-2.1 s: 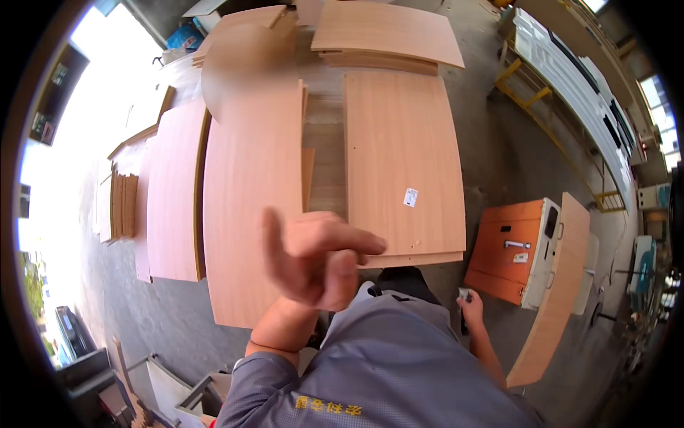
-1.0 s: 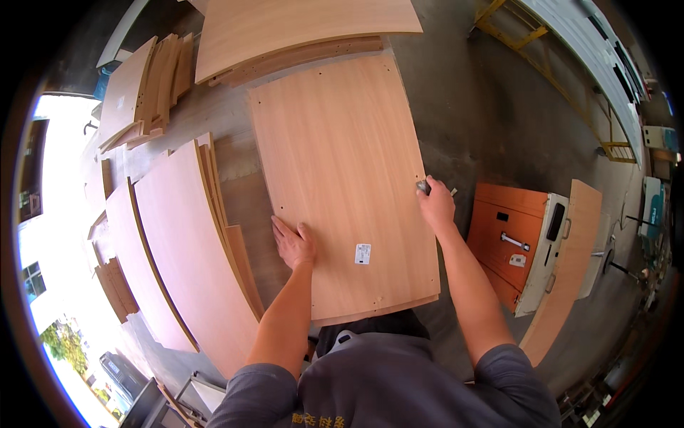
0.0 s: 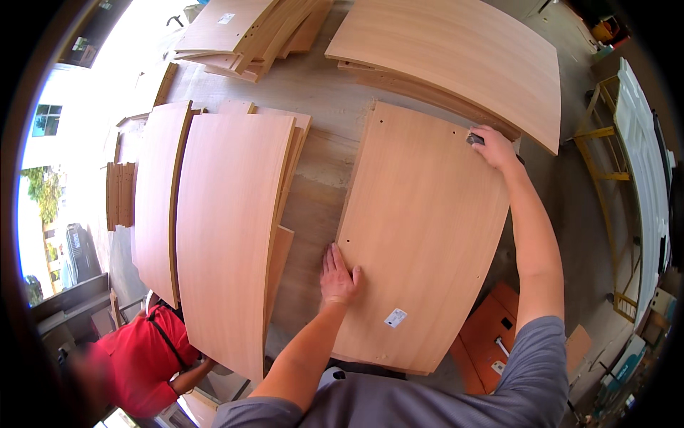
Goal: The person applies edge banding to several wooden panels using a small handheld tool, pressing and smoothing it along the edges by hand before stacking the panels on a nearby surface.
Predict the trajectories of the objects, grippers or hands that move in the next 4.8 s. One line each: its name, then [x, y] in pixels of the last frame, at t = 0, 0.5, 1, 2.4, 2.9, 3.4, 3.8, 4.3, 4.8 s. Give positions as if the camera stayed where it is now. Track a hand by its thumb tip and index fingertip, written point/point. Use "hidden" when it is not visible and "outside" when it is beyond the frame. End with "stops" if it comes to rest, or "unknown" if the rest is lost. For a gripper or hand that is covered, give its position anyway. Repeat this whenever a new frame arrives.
small handheld edge scraper: [476, 139] [391, 108] [388, 108] [366, 234] [361, 294] [346, 316] [415, 359] [333, 341] [484, 342]
wooden panel with white label: [419, 235] [416, 232] [416, 230] [378, 266] [366, 268] [378, 281] [398, 283] [398, 283] [432, 257]
left hand: [356, 266]/[331, 243] [360, 266]/[334, 245] [361, 267]/[335, 245] [356, 316]/[333, 295] [334, 333]/[307, 317] [328, 313]/[304, 286] [328, 351]/[317, 331] [309, 361]/[292, 342] [346, 325]/[333, 304]
right hand: [475, 143]/[472, 128] [394, 110]/[387, 102] [394, 103]/[380, 99] [354, 255]/[345, 257] [345, 314]/[341, 311] [323, 341]/[317, 331] [413, 363]/[417, 349] [338, 345]/[332, 334] [469, 341]/[477, 337]

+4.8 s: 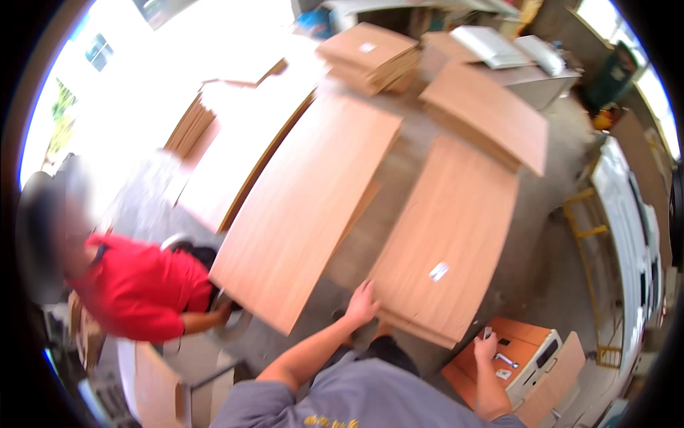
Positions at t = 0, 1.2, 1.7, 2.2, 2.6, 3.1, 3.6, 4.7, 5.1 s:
small handheld edge scraper: [487, 334] hidden [403, 343] [426, 346] [406, 330] [440, 352] [453, 357] [438, 336] [484, 231]
wooden panel with white label: [454, 230] [460, 277] [400, 253] [367, 263] [364, 243] [392, 267] [417, 267] [419, 258] [427, 251]
left hand: [375, 300]/[368, 279] [394, 323]/[384, 318] [371, 301]/[364, 248] [313, 290]/[310, 249] [311, 271]/[315, 259] [330, 265]/[328, 274] [354, 277]/[345, 264] [380, 246]/[370, 224] [381, 258]/[369, 234]
right hand: [474, 333]/[481, 331] [485, 364]/[491, 355] [396, 344]/[398, 338] [415, 342]/[421, 340] [403, 320]/[402, 319] [432, 346]/[433, 349] [445, 358]/[451, 358] [437, 334]/[447, 331] [482, 232]/[485, 231]

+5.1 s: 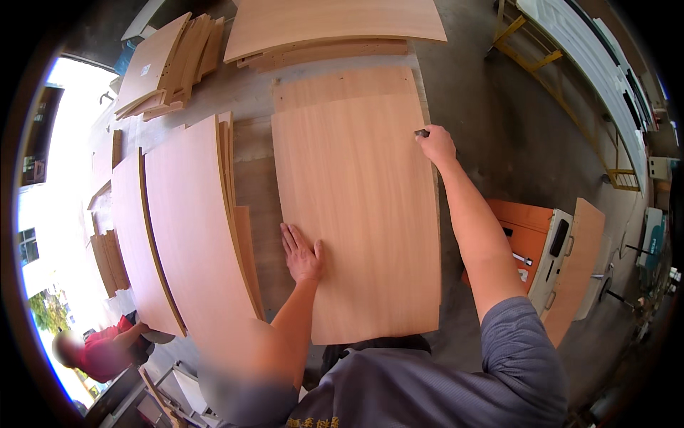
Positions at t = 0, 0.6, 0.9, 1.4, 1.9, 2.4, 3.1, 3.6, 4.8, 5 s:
small handheld edge scraper: [422, 134] [354, 102] [290, 110] [293, 145] [323, 284] [373, 320] [456, 262] [335, 284] [428, 295] [428, 258]
wooden panel with white label: [358, 209] [356, 202] [353, 202] [351, 223] [356, 256] [356, 256] [355, 238] [239, 273] [196, 231] [196, 231]
wooden panel with white label: [344, 83] [344, 83] [344, 83] [344, 83] [344, 83] [344, 83] [344, 83] [344, 83] [351, 198] [352, 194]
left hand: [318, 239]/[289, 224] [323, 244]/[294, 228] [326, 243]/[297, 227] [320, 236]/[293, 222] [334, 357]/[314, 351] [312, 327]/[297, 317] [300, 328]/[296, 330] [221, 343]/[222, 340] [299, 196]/[273, 185] [308, 205]/[280, 193]
right hand: [420, 137]/[424, 132] [357, 104]/[349, 98] [295, 111]/[286, 107] [294, 141]/[283, 149] [321, 312]/[322, 309] [378, 322]/[376, 315] [440, 263]/[436, 260] [317, 285]/[321, 282] [426, 293]/[438, 283] [426, 257]/[436, 247]

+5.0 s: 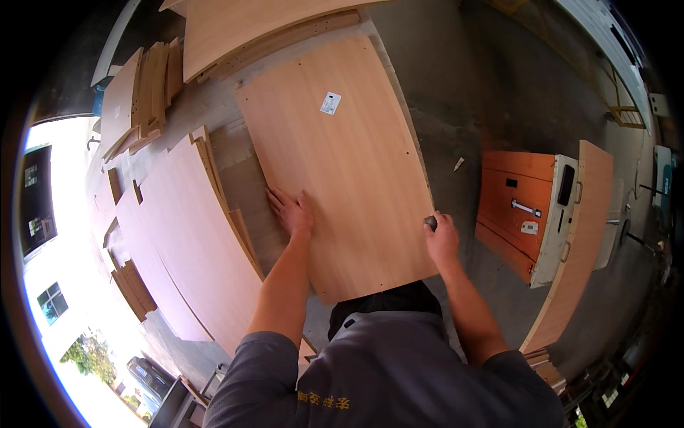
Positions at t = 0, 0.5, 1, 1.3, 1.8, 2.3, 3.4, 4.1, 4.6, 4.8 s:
small handheld edge scraper: [431, 223] [374, 42] [276, 75] [257, 84] [278, 142] [351, 280] [488, 341] [401, 276] [450, 304] [445, 305]
wooden panel with white label: [340, 171] [333, 149] [333, 145] [327, 147] [345, 186] [351, 208] [378, 258] [300, 313] [354, 222] [362, 222]
left hand: [301, 190]/[271, 186] [308, 200]/[276, 193] [317, 197]/[284, 191] [312, 192]/[282, 186] [325, 215]/[298, 207] [359, 324]/[338, 319] [380, 300]/[373, 286] [293, 354]/[267, 319] [314, 276]/[302, 258] [322, 265]/[307, 244]
right hand: [428, 222]/[437, 209] [374, 45]/[378, 40] [280, 75]/[274, 72] [259, 83]/[250, 86] [277, 142]/[272, 152] [351, 301]/[350, 299] [469, 340]/[481, 335] [397, 274]/[400, 269] [451, 283]/[451, 287] [444, 304]/[447, 298]

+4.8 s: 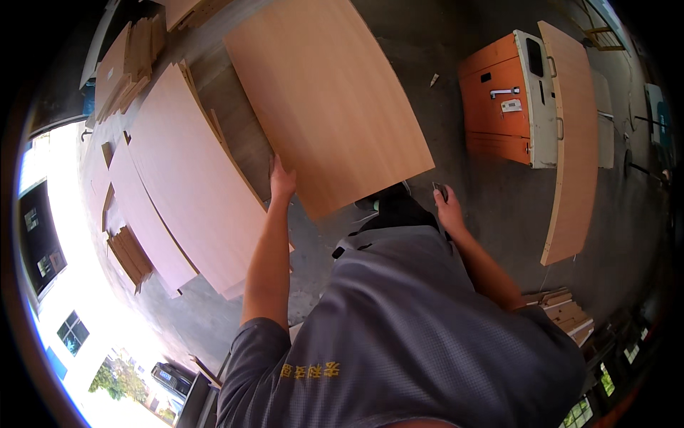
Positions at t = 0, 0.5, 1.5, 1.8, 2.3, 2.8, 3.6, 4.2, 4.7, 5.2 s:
small handheld edge scraper: [440, 193] [428, 168] outside [243, 32] [231, 44] [269, 110] [316, 199] [491, 154] [342, 169] [297, 200]
wooden panel with white label: [326, 107] [315, 92] [287, 53] [274, 56] [251, 64] [275, 128] [302, 135] stops
left hand: [296, 165]/[279, 148] [275, 120]/[250, 115] [294, 133]/[263, 128] [296, 128]/[266, 125] [291, 122]/[262, 119] [311, 146]/[282, 147] [348, 235]/[344, 231] [319, 229]/[312, 225] [283, 233]/[294, 226] [247, 273]/[236, 274]
right hand: [438, 189]/[441, 185] [424, 168]/[435, 153] outside [249, 28]/[239, 31] [235, 41]/[226, 51] [267, 115]/[269, 127] [323, 205]/[321, 200] [493, 156]/[492, 147] [335, 171]/[342, 173] [284, 205]/[290, 202]

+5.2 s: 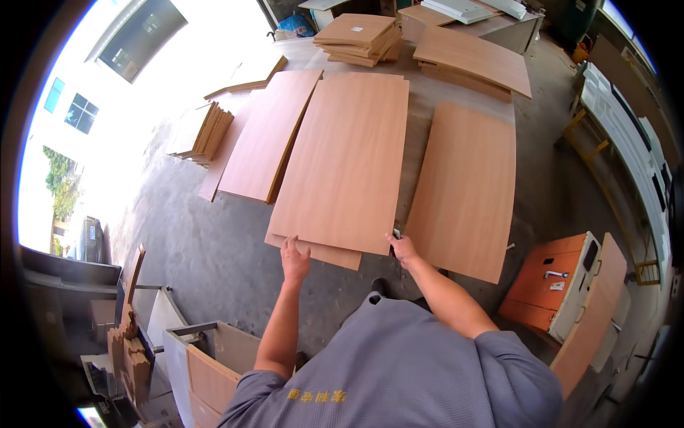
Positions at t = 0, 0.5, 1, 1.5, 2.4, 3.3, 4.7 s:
small handheld edge scraper: [395, 238] [468, 304] [488, 321] [494, 274] [503, 273] [381, 274] [443, 290]
wooden panel with white label: [347, 160] [399, 210] [458, 220] [462, 188] [463, 185] [341, 177] [348, 161]
left hand: [309, 243]/[298, 234] [345, 285]/[344, 293] [386, 262]/[375, 270] [398, 235]/[383, 230] [403, 240]/[392, 236] [289, 244]/[285, 244] [328, 244]/[319, 222]
right hand: [387, 231]/[387, 235] [464, 292]/[459, 294] [486, 309]/[480, 311] [495, 271]/[495, 272] [501, 269]/[500, 274] [373, 269]/[383, 269] [428, 287]/[427, 298]

